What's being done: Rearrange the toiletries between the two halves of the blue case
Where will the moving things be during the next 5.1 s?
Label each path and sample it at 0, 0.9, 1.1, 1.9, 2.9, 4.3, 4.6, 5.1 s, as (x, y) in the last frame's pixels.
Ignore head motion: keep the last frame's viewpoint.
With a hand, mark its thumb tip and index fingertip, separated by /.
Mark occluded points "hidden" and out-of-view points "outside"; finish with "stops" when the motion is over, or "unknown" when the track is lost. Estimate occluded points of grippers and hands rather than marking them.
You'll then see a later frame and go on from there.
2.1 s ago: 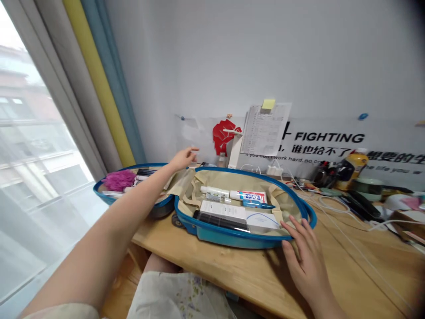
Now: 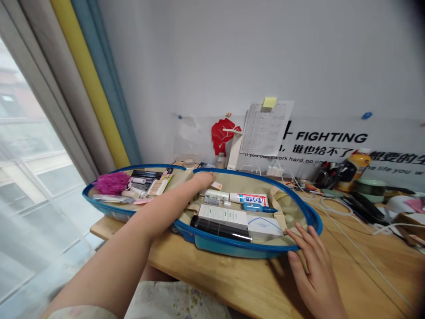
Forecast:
pack of cotton swabs: (135, 192) (135, 192) (137, 197) (272, 221) (264, 227) stops
green and pink flat packet: (164, 183) (164, 183) (164, 183) (164, 183) (164, 183) (164, 182) (167, 183) (183, 164)
left hand: (213, 187)/(213, 181) (167, 182)/(156, 177) (166, 189)/(156, 181) (264, 235)/(269, 205) (195, 181)/(203, 179) (167, 187)/(164, 185) (166, 190)/(163, 188) (183, 174)/(181, 173)

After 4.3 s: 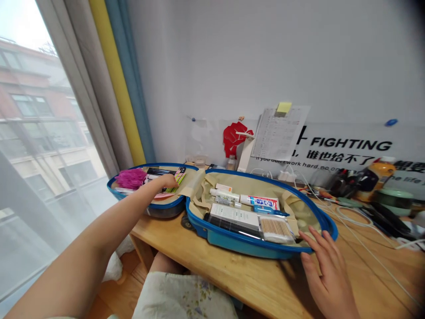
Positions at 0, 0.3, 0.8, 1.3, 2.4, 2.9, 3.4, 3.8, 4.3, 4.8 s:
green and pink flat packet: (178, 180) (181, 181) (199, 163) (241, 210) (241, 212) stops
green and pink flat packet: hidden hidden hidden (175, 181) (175, 181) (175, 181) (177, 179) (177, 177) (238, 202) (241, 213)
left hand: (180, 185)/(177, 183) (179, 188)/(176, 186) (196, 173)/(194, 172) (229, 212)/(230, 206) (233, 206)/(234, 202) (180, 180)/(177, 178) (176, 188)/(172, 186) (178, 184)/(174, 182) (224, 203)/(226, 196) (225, 218)/(227, 210)

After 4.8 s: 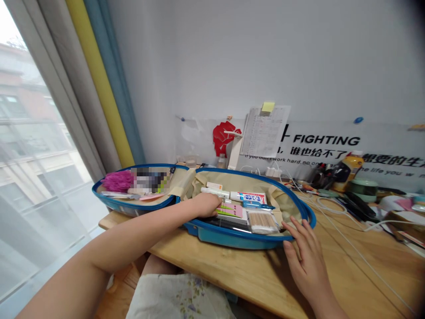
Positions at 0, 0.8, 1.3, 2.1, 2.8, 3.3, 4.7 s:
green and pink flat packet: (164, 182) (164, 182) (164, 182) (164, 182) (165, 179) (221, 192) (235, 212)
left hand: (216, 214)/(217, 207) (221, 215)/(223, 204) (221, 214)/(223, 204) (167, 183)/(164, 180) (166, 188)/(163, 184) (207, 196)/(207, 191) (203, 188)/(204, 186)

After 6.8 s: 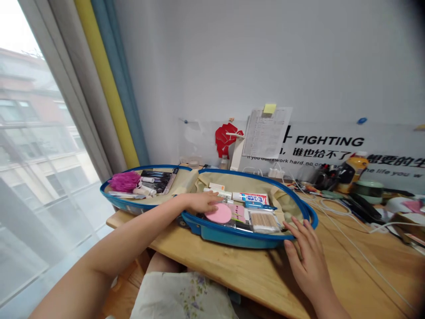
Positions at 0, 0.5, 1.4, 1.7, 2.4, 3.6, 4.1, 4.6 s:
left hand: (218, 208)/(223, 197) (217, 212)/(221, 198) (159, 198)/(160, 194) (160, 199)/(160, 195) (161, 199)/(161, 195) (155, 194)/(154, 191) (153, 199)/(154, 195) (155, 195)/(155, 195)

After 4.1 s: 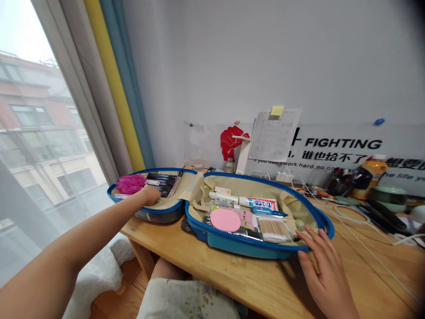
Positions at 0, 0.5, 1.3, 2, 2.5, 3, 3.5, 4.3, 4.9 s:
small cosmetic tube: hidden (162, 196) (246, 194) (244, 206) (245, 206) (247, 206) (248, 206) hidden hidden
left hand: (159, 203)/(159, 198) (160, 199)/(160, 198) (247, 198)/(245, 197) (243, 210)/(242, 209) (248, 180)/(245, 194) (250, 189)/(249, 193) (247, 209)/(249, 207) (241, 182)/(246, 181) (249, 187)/(250, 179)

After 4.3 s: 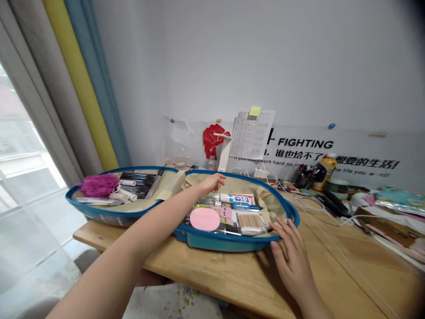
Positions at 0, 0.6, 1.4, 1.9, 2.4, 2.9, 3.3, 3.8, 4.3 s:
small white bottle: (129, 196) (129, 196) (129, 196) (129, 196) (129, 196) (129, 196) (129, 196) (126, 191) (201, 181)
left hand: (221, 179)/(227, 178) (229, 183)/(230, 176) (233, 185)/(231, 184) (229, 205)/(233, 204) (229, 206)/(232, 207) (213, 169)/(218, 166) (127, 193)/(131, 188) (124, 192)/(125, 189) (196, 182)/(199, 178)

